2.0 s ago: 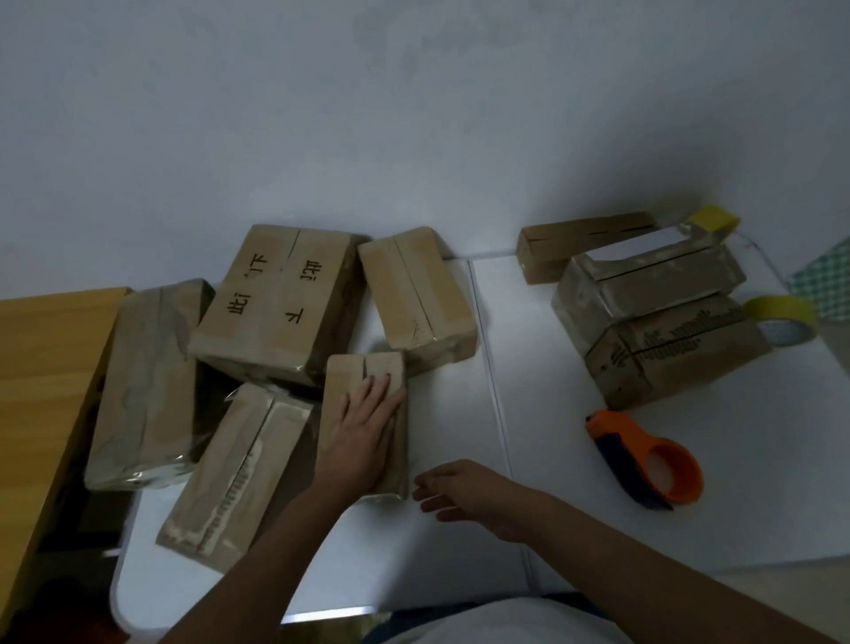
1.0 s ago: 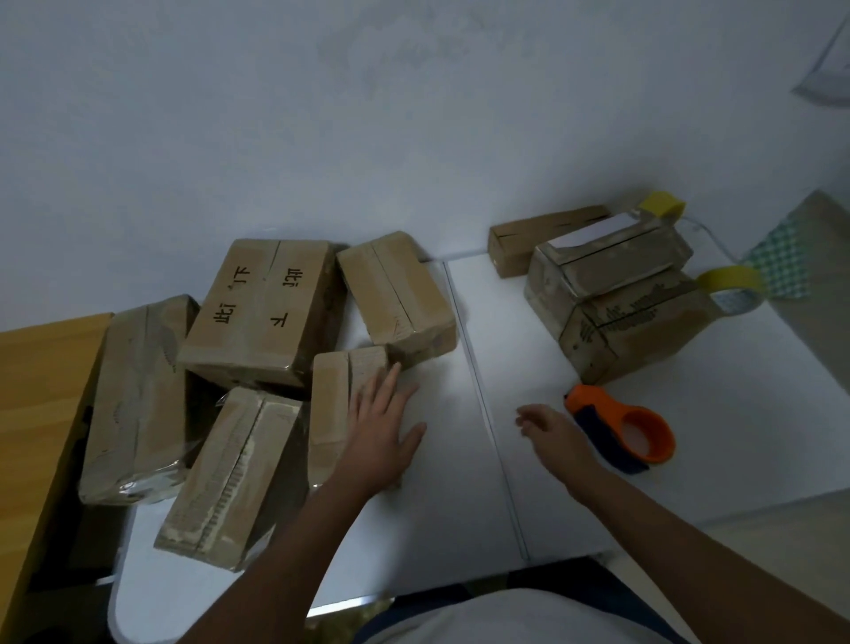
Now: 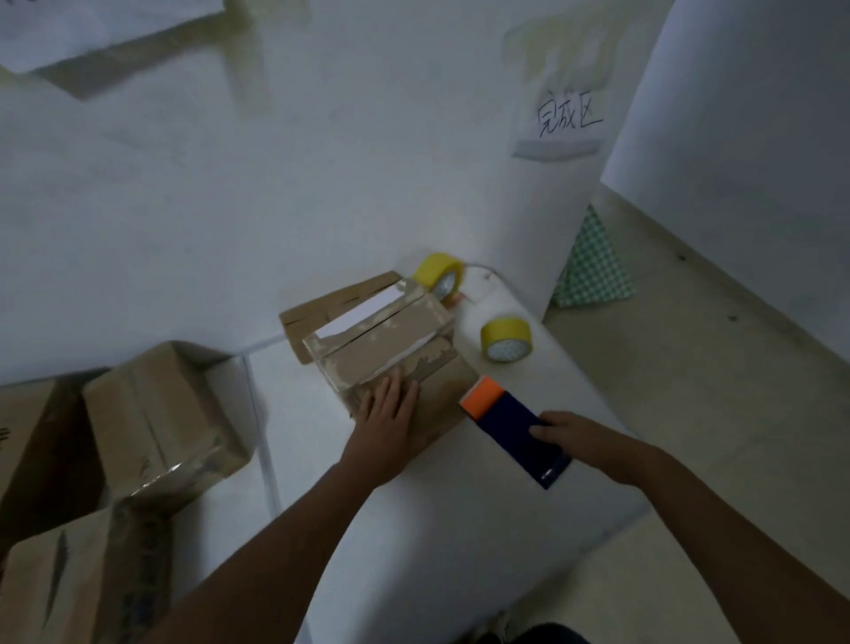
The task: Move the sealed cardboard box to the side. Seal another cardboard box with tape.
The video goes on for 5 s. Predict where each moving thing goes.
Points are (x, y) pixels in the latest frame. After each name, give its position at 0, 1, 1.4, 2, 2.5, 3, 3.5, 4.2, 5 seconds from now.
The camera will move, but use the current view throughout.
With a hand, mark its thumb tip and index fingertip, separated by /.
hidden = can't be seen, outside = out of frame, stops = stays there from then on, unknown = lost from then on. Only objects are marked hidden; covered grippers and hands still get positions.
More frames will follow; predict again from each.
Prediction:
orange and blue tape dispenser: (517, 430) (378, 475) (371, 481) (371, 469) (395, 461) (393, 460) (393, 459) (396, 461) (423, 482)
small printed cardboard box: (418, 394) (369, 481) (364, 478) (364, 478) (364, 478) (364, 478) (364, 478) (367, 477) (332, 473)
left hand: (422, 435)/(411, 378) (316, 474)/(348, 458) (321, 446)/(335, 451) (310, 445)/(321, 449) (261, 441)/(264, 442) (307, 459)/(316, 459) (283, 445)/(303, 444) (338, 503)/(351, 415) (339, 450)/(335, 407)
right hand: (528, 428)/(526, 439) (378, 449)/(409, 469) (366, 456)/(394, 466) (363, 443)/(406, 461) (382, 434)/(424, 446) (380, 433)/(420, 444) (378, 434)/(418, 444) (377, 436)/(420, 445) (407, 455)/(449, 467)

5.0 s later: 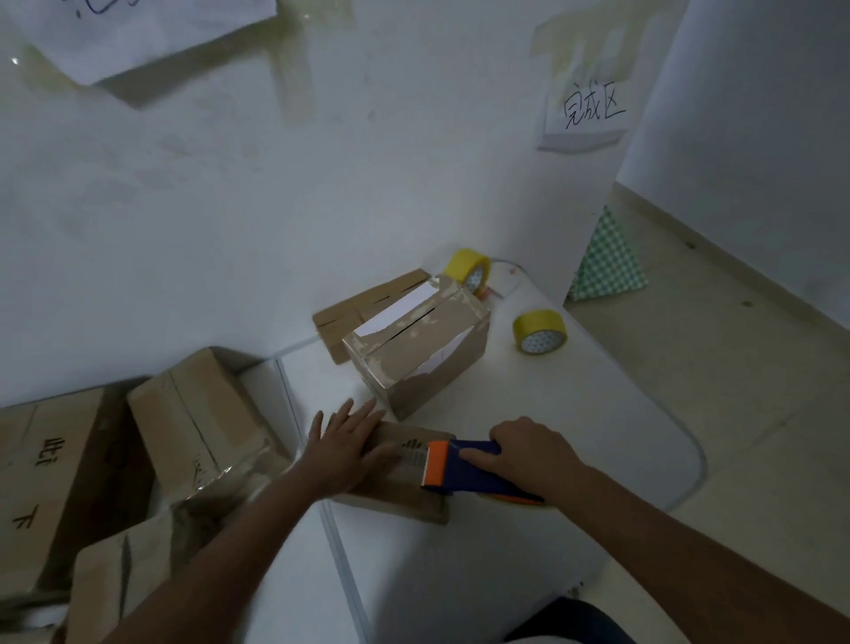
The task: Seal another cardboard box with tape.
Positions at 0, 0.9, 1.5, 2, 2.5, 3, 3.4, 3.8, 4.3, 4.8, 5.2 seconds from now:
orange and blue tape dispenser: (483, 473) (499, 491) (524, 496) (504, 499) (504, 460) (504, 463) (504, 459) (505, 461) (498, 485) (473, 493) (469, 496)
small printed cardboard box: (385, 469) (374, 465) (377, 467) (379, 465) (379, 468) (373, 470) (362, 492) (373, 490) (377, 463) stops
left hand: (392, 446)/(381, 405) (430, 476)/(427, 426) (427, 466)/(423, 420) (444, 464)/(424, 420) (404, 477)/(403, 435) (403, 488)/(403, 446) (386, 525)/(395, 474) (396, 564)/(407, 488) (386, 533)/(408, 473) (407, 465)/(409, 463) (401, 482)/(416, 484)
right hand: (462, 448)/(505, 457) (483, 473)/(520, 487) (506, 477)/(536, 483) (484, 471)/(498, 468) (505, 484)/(490, 461) (448, 501)/(427, 493) (490, 491)/(479, 487) (489, 488)/(496, 480) (524, 478)/(525, 494) (485, 466)/(497, 485) (472, 458)/(495, 483)

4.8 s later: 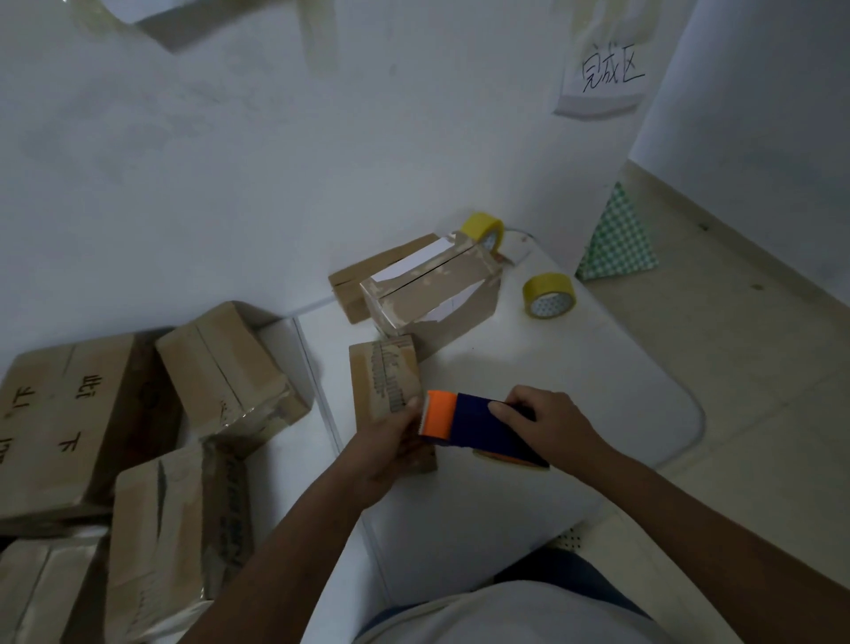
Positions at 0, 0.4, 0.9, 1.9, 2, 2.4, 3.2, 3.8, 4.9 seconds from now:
orange and blue tape dispenser: (482, 426) (478, 429) (501, 443) (489, 433) (482, 439) (472, 451) (471, 448) (500, 447) (481, 434)
small printed cardboard box: (392, 404) (392, 404) (392, 404) (392, 404) (383, 405) (379, 403) (379, 400) (382, 399) (369, 399)
left hand: (422, 400)/(422, 402) (416, 415)/(429, 417) (330, 451)/(341, 452) (359, 450)/(349, 461) (356, 446)/(339, 455) (350, 444)/(343, 455) (363, 412)/(365, 381) (407, 424)/(408, 393) (416, 427)/(416, 430)
right hand: (494, 402)/(505, 420) (482, 394)/(503, 419) (490, 416)/(524, 425) (468, 410)/(509, 414) (460, 418)/(503, 422) (454, 428)/(498, 439) (454, 428)/(499, 438) (490, 430)/(529, 440) (464, 410)/(495, 412)

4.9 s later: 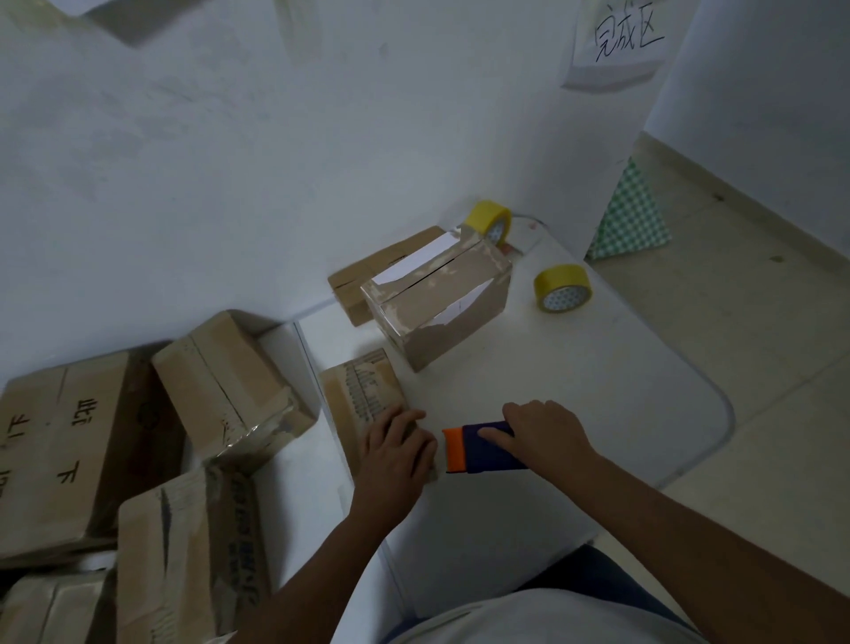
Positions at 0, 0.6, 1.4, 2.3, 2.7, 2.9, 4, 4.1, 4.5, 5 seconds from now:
orange and blue tape dispenser: (498, 446) (517, 414) stops
small printed cardboard box: (377, 417) (375, 420) (377, 422) (378, 418) (378, 415) (379, 417) (375, 423) (375, 422) (374, 428) (394, 421)
left hand: (428, 444)/(429, 444) (428, 446)/(426, 442) (422, 463)/(407, 412) (438, 466)/(409, 422) (436, 467)/(411, 418) (435, 466)/(411, 417) (416, 439)/(412, 415) (414, 439)/(412, 414) (326, 421)/(337, 415) (342, 496)/(360, 493)
right hand: (478, 423)/(512, 423) (473, 439)/(471, 426) (462, 439)/(459, 446) (452, 432)/(456, 443) (435, 429)/(441, 440) (431, 433)/(435, 443) (436, 466)/(432, 441) (430, 459)/(432, 443) (415, 464)/(407, 423) (383, 488)/(375, 442)

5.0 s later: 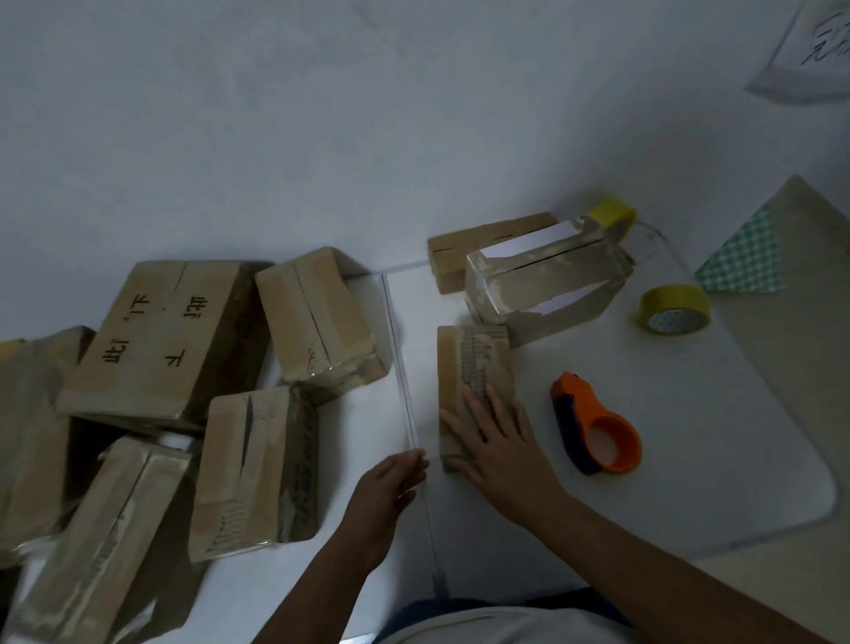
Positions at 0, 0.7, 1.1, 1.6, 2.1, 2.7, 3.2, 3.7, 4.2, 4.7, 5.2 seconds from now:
orange and blue tape dispenser: (595, 425) (595, 425) (595, 425) (595, 425) (595, 425) (595, 425) (595, 425) (595, 425) (595, 421) (591, 407) (577, 419)
small printed cardboard box: (475, 396) (476, 395) (475, 395) (476, 396) (471, 397) (453, 404) (453, 430) (471, 387) stops
left hand: (413, 452)/(426, 455) (434, 443)/(439, 452) (435, 439)/(441, 445) (443, 425)/(455, 426) (431, 418)/(428, 413) (451, 452)/(437, 367) (469, 477)/(454, 407) (479, 432)/(485, 379) (473, 450)/(481, 396) (481, 432)/(478, 381) (499, 388)/(518, 404)
right hand: (453, 456)/(452, 410) (455, 455)/(452, 408) (454, 453)/(450, 410) (452, 453)/(448, 410) (450, 440)/(445, 395) (523, 381)/(522, 355) (511, 428)/(517, 395) (519, 443)/(517, 425) (572, 441)/(588, 438) (629, 404)/(618, 412) (589, 384)/(597, 410)

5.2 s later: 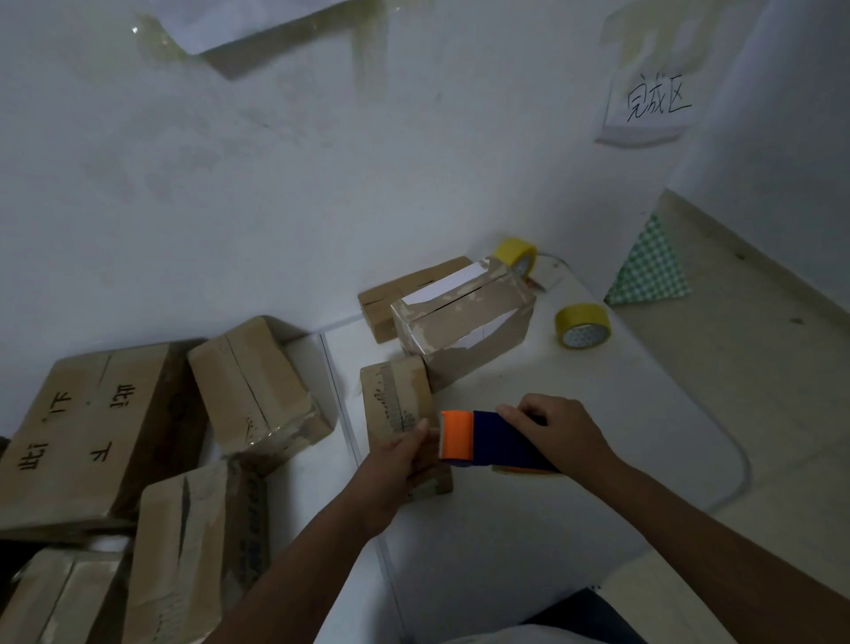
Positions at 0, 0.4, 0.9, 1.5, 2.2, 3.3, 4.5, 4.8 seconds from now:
orange and blue tape dispenser: (499, 440) (496, 440) (489, 441) (518, 444) (515, 445) (500, 463) (501, 452) (508, 452)
small printed cardboard box: (405, 426) (405, 426) (405, 426) (405, 426) (405, 426) (405, 426) (383, 428) (381, 429)
left hand: (425, 424)/(446, 436) (437, 436)/(427, 426) (422, 435)/(433, 444) (339, 480)/(345, 484) (375, 474)/(354, 490) (327, 468)/(329, 481) (423, 457)/(426, 448) (423, 457)/(427, 447)
right hand: (502, 405)/(515, 428) (499, 402)/(510, 425) (483, 401)/(507, 429) (499, 417)/(537, 428) (489, 423)/(534, 427) (474, 442)/(521, 452) (488, 441)/(516, 434) (487, 435)/(517, 436)

